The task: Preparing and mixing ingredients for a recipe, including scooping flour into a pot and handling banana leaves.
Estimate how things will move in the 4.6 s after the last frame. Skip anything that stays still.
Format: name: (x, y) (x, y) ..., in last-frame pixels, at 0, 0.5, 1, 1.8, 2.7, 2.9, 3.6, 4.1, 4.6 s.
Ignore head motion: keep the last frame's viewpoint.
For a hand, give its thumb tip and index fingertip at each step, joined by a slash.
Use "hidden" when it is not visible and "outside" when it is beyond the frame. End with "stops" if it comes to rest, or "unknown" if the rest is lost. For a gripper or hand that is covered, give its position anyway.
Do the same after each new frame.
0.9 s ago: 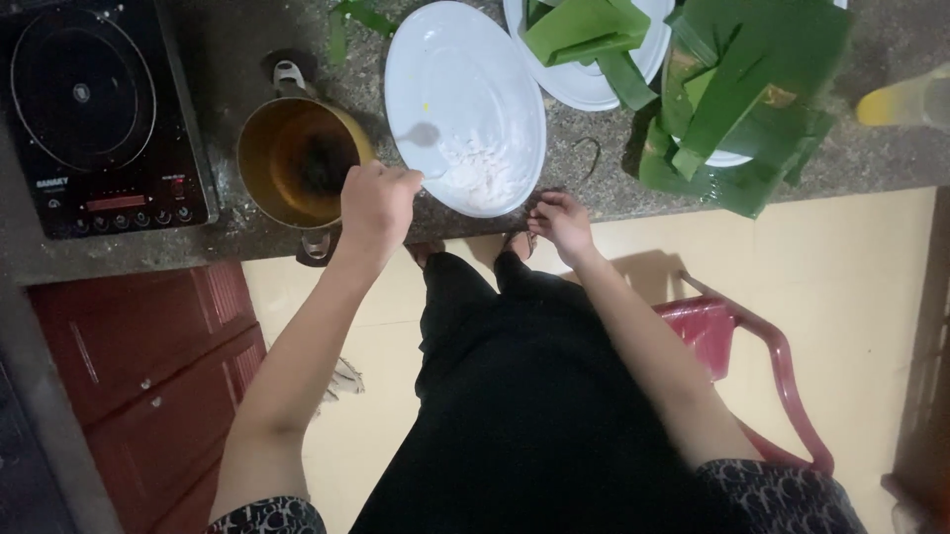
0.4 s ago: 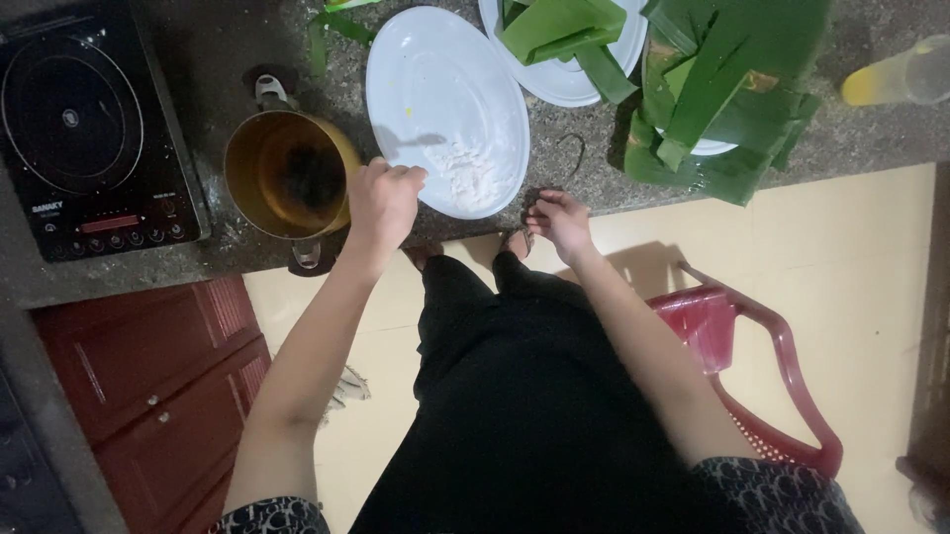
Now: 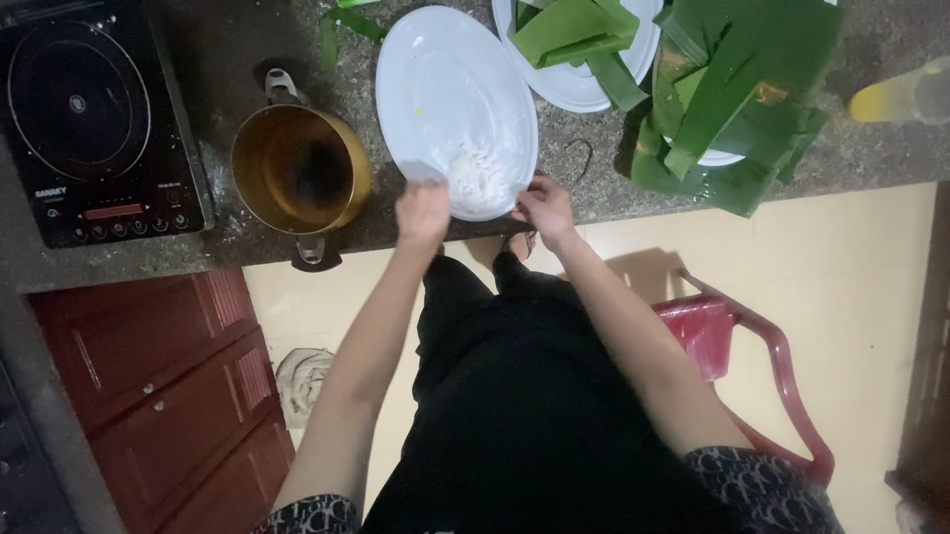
small translucent plastic spoon: (444, 179) (462, 184) (460, 174) (466, 165) (509, 177) (499, 175) (502, 152) (513, 145) (533, 124)
left hand: (446, 195)/(446, 198) (460, 199)/(457, 203) (458, 185)/(459, 185) (475, 188)/(477, 183) (484, 182)/(480, 185) (482, 172)/(479, 179) (486, 170)/(489, 156) (502, 162)/(500, 139) (513, 182)/(517, 161)
right hand: (520, 192)/(524, 181) (519, 193)/(524, 184) (521, 193)/(525, 183) (532, 191)/(537, 183) (516, 189)/(521, 166) (494, 179)/(493, 157) (500, 170)/(498, 134) (515, 155)/(518, 139) (535, 115)/(539, 118)

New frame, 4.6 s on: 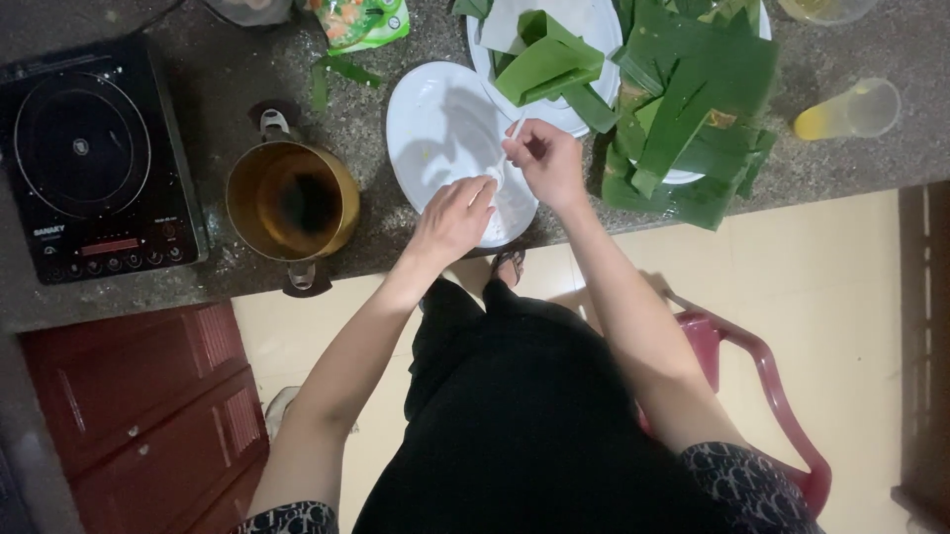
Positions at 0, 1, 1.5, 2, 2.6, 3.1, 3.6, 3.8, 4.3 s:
small translucent plastic spoon: (508, 148) (484, 130) (438, 153) hidden hidden hidden hidden hidden hidden
left hand: (494, 203)/(495, 183) (407, 443)/(419, 441) unknown
right hand: (509, 140)/(513, 143) (515, 137)/(521, 137) (414, 151)/(427, 135) (360, 401)/(378, 398) (269, 412)/(291, 400) (194, 532)/(216, 497) outside outside outside

